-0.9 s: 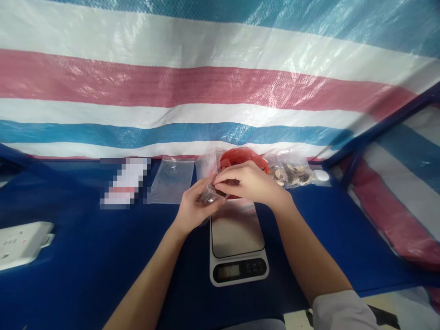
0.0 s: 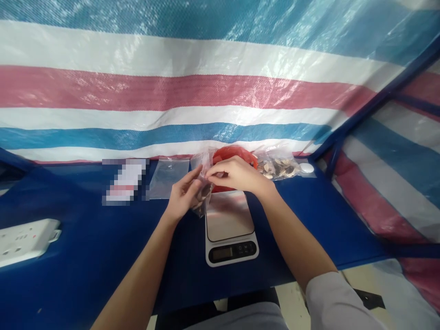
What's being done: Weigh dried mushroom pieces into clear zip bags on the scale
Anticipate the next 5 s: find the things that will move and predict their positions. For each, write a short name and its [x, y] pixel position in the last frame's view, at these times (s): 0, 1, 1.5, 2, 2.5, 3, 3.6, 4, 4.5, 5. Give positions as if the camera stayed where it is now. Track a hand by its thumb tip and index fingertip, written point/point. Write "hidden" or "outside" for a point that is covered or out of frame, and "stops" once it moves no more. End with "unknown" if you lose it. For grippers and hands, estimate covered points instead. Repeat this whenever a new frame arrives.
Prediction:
clear zip bag with mushroom pieces: [202, 194] [222, 202] [233, 207] stops
left hand: [203, 181]/[202, 167] [220, 185]/[220, 180] [222, 214]/[221, 195] [211, 204]/[211, 187] [200, 209]/[198, 192] [201, 209]/[198, 192] unknown

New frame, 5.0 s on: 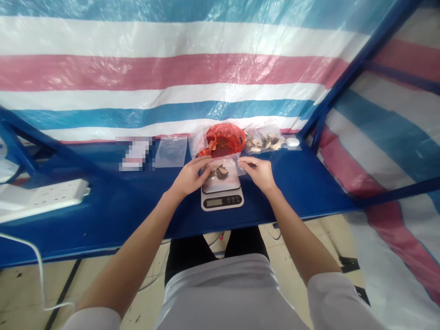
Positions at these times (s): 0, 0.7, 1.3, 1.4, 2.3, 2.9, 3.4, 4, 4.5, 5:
left hand: [212, 169]/[215, 162] [224, 139]/[224, 142] [222, 142]/[221, 145] [221, 143]/[220, 146] [210, 146]/[210, 149] [211, 147]/[210, 151] [214, 149]/[213, 152] [217, 151]/[216, 153] [218, 154]/[217, 156] [219, 155]/[217, 156]
right hand: [239, 163]/[236, 162] [234, 141]/[229, 140] [232, 142]/[231, 145] [232, 143]/[231, 147] [231, 146]/[230, 149] [229, 145]/[229, 149] [224, 148]/[225, 151] [222, 151]/[222, 153] [224, 151]/[224, 154] [221, 155]/[221, 157]

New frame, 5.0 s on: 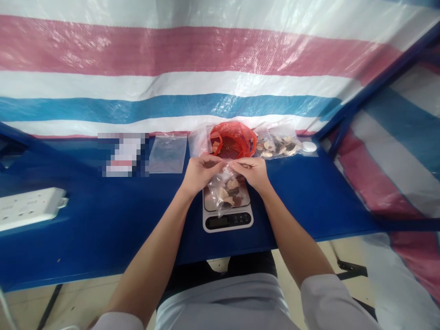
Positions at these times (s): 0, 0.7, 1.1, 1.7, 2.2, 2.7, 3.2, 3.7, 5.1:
clear zip bag with mushroom pieces: [228, 187] [228, 185] [229, 184] [229, 182] [228, 171] [267, 145] [272, 138] [272, 143] [279, 144]
left hand: [228, 164]/[224, 164] [226, 161]/[224, 165] [222, 157]/[220, 162] [223, 157]/[222, 159] [219, 146]/[221, 154] [253, 131]/[250, 126] [269, 157]/[274, 145] [265, 159]/[270, 150] [196, 180]/[192, 166]
right hand: [230, 164]/[229, 165] [232, 160]/[231, 160] [233, 158]/[232, 159] [240, 156]/[237, 158] [240, 160]/[235, 158] [274, 141]/[270, 140] [273, 128]/[272, 129] [271, 135]/[266, 133] [250, 175]/[248, 165]

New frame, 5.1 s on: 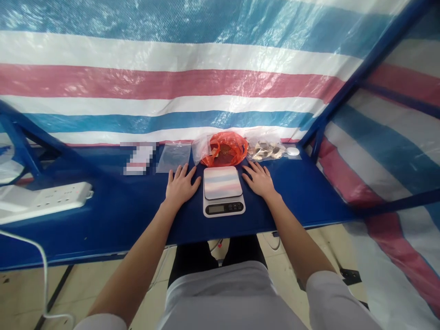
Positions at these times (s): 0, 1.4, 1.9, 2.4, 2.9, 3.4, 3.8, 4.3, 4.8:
clear zip bag: [174, 157] [174, 157] [174, 157] [177, 155] [183, 147] [215, 155] [217, 161] [221, 167] [220, 171]
left hand: [198, 178]/[195, 167] [198, 161]/[198, 155] [205, 155]/[206, 149] [190, 143]/[193, 143] [180, 135]/[184, 137] [202, 144]/[202, 146] [197, 151]/[193, 145] [224, 161]/[225, 162] [223, 158]/[221, 166]
right hand: [243, 174]/[242, 167] [242, 171]/[238, 166] [242, 171]/[238, 166] [243, 171]/[238, 166] [245, 166]/[239, 162] [236, 152]/[234, 149] [234, 154]/[235, 153] [224, 155]/[223, 156] [222, 157]/[219, 158]

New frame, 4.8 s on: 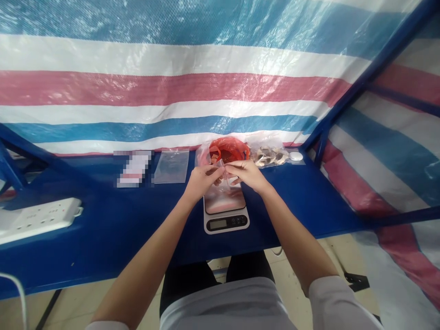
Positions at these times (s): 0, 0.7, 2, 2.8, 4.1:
clear zip bag: [221, 181] [220, 184] [214, 173] [213, 178] [208, 169]
left hand: [226, 168]/[223, 176] [223, 170]/[219, 178] [226, 182]/[208, 149] [221, 176]/[213, 152] [219, 167]/[211, 150]
right hand: [224, 167]/[220, 167] [224, 172]/[222, 173] [216, 161]/[213, 162] [215, 171]/[219, 173] [215, 159]/[211, 157]

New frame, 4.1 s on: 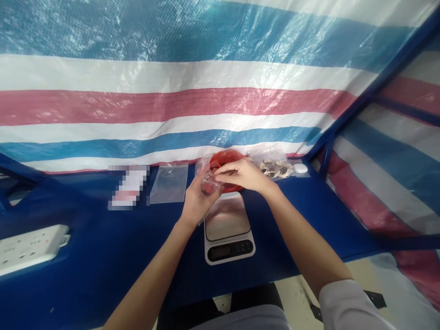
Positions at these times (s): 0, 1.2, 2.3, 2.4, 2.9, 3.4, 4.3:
clear zip bag: [210, 188] [196, 184] [208, 179] [210, 180] [204, 185] [203, 182] [202, 181]
left hand: [222, 187]/[212, 168] [206, 182]/[194, 167] [218, 182]/[209, 162] [220, 184]/[210, 163] [218, 187]/[208, 165] [213, 185]/[200, 164] [212, 185]/[199, 164]
right hand: [218, 179]/[213, 177] [215, 177]/[216, 180] [224, 161]/[218, 162] [219, 164]/[213, 164] [209, 179]/[202, 182] [228, 165]/[223, 164] [220, 174]/[221, 176]

